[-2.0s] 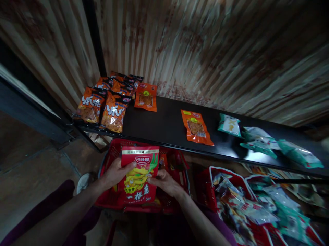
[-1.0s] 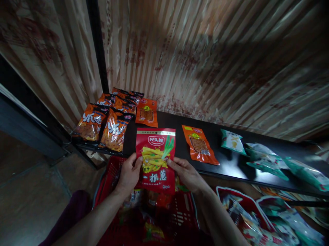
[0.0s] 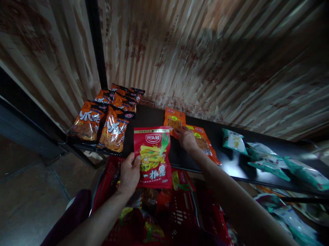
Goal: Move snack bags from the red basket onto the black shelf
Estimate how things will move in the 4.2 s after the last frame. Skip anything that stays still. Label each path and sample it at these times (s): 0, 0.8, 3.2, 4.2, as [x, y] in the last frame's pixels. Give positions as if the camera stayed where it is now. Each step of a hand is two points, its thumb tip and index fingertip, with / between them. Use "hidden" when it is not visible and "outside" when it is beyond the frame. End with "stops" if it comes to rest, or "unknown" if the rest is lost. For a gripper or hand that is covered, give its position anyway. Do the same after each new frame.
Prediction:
red snack bag with yellow sticks: [153, 157] [151, 152] hidden [149, 112]
flat orange snack packet: [166, 120] [196, 135] stops
left hand: [140, 156]/[142, 158] [138, 150]/[141, 153] [147, 144]/[151, 140] [146, 127]/[145, 117]

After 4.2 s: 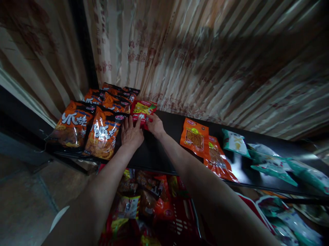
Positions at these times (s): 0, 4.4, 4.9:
snack packet with yellow and white edge: [129, 207] [121, 207] hidden
left hand: [140, 129]/[139, 118] [115, 196]/[112, 193] unknown

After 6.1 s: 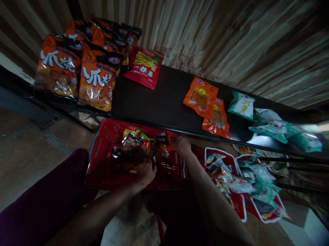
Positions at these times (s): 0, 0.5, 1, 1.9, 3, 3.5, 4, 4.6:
pair of red snack bags with yellow sticks: hidden hidden hidden [137, 137] [144, 149] [129, 155] [133, 155] [135, 155]
left hand: [154, 167]/[150, 161] [131, 152]/[132, 151] [129, 149]/[127, 148] [149, 161]/[152, 154] [129, 137]/[126, 135] [118, 143]/[116, 141] [121, 147]/[119, 144] [127, 150]/[127, 151]
right hand: [170, 139]/[171, 134] [152, 159]/[149, 157] [150, 158]/[148, 155] [155, 148]/[157, 148] unknown

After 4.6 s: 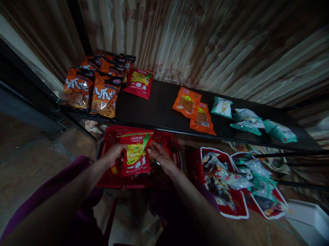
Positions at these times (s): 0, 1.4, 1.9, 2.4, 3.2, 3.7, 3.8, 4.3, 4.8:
pair of red snack bags with yellow sticks: [136, 154] [136, 159] [136, 158] [136, 155] [133, 154] [131, 152] [130, 150] [132, 150] [131, 146]
left hand: [129, 148]/[129, 149] [130, 141]/[128, 147] [128, 139]/[128, 142] [126, 138]/[127, 140] [128, 146]/[127, 145] [124, 146]/[124, 145] [122, 145]/[123, 144] [130, 155]/[129, 152] [132, 152]/[129, 149]
right hand: [149, 150]/[149, 144] [147, 143]/[145, 147] [147, 142]/[146, 147] [147, 142]/[145, 146] [144, 146]/[143, 147] [140, 151]/[141, 151] [140, 153]/[139, 152] [141, 154]/[141, 149] [138, 158]/[139, 159]

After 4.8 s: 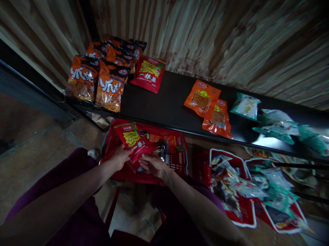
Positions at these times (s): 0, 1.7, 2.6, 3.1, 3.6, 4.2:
pair of red snack bags with yellow sticks: [135, 141] [133, 145] [139, 148] [142, 154] stops
left hand: [136, 149]/[133, 145] [134, 148]/[132, 144] [135, 149]/[139, 149] [139, 152]/[143, 151] [132, 140]/[134, 139] [133, 141]/[136, 140]
right hand: [141, 156]/[143, 156] [143, 153]/[140, 152] [152, 146]/[151, 144] [153, 142]/[151, 144] stops

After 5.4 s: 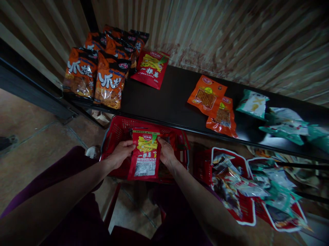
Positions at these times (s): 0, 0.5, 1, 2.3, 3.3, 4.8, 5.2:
pair of red snack bags with yellow sticks: [145, 154] [146, 153] [144, 155] [138, 149] [133, 142] [137, 145] [138, 147]
left hand: [139, 146]/[139, 144] [139, 148]/[139, 146] [138, 150]/[138, 147] [131, 143]/[130, 142] [124, 137]/[124, 135] [133, 147]/[133, 141] [135, 149]/[136, 142]
right hand: [157, 137]/[157, 139] [157, 138]/[158, 138] [156, 137]/[156, 139] [148, 147]/[148, 145] [149, 154]/[145, 148] [150, 148]/[150, 145] [146, 148]/[144, 140]

